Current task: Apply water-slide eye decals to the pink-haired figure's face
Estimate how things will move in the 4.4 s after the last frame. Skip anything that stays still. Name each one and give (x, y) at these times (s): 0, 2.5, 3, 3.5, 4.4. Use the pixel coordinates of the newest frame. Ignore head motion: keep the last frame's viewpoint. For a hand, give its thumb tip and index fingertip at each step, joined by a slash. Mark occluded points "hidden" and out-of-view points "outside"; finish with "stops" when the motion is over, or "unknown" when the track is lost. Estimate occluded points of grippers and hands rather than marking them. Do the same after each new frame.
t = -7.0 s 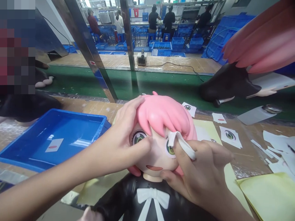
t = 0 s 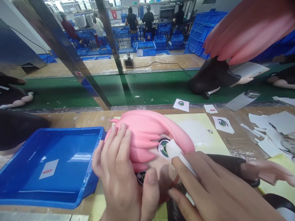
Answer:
pink-haired figure in black dress: (175, 178) (175, 188) (166, 187) (173, 185) hidden
white wiping cloth: (180, 157) (190, 163) (175, 164) (183, 153) hidden
left hand: (145, 165)/(131, 131) (151, 162)/(136, 131) (153, 164)/(133, 131) (150, 165)/(136, 131) unknown
right hand: (181, 177)/(174, 168) (187, 184)/(183, 176) (172, 205)/(175, 178) (179, 189)/(183, 169) unknown

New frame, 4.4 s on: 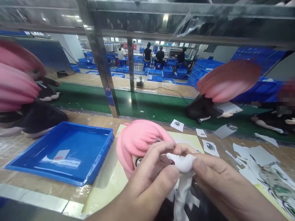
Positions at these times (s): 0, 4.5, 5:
white wiping cloth: (183, 175) hidden (180, 159)

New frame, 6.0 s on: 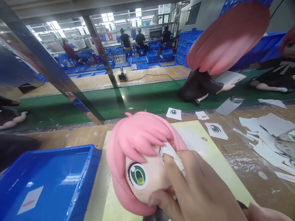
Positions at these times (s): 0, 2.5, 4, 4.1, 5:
pink-haired figure in black dress: (164, 193) (143, 178) (147, 176) stops
white wiping cloth: (172, 157) (170, 153) (181, 157) (178, 160) (125, 205)
left hand: (159, 149)/(148, 169) outside (42, 214)/(83, 198) (63, 191)/(88, 181) (112, 117)/(123, 147)
right hand: (157, 188)/(165, 160) (165, 171)/(166, 164) (178, 150)/(175, 153) unknown

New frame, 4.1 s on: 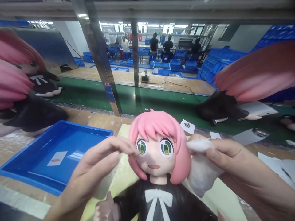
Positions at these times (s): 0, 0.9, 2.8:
white wiping cloth: (200, 164) (172, 176) (181, 155)
left hand: (117, 155)/(132, 155) (179, 116)/(172, 138) (136, 195)/(155, 185)

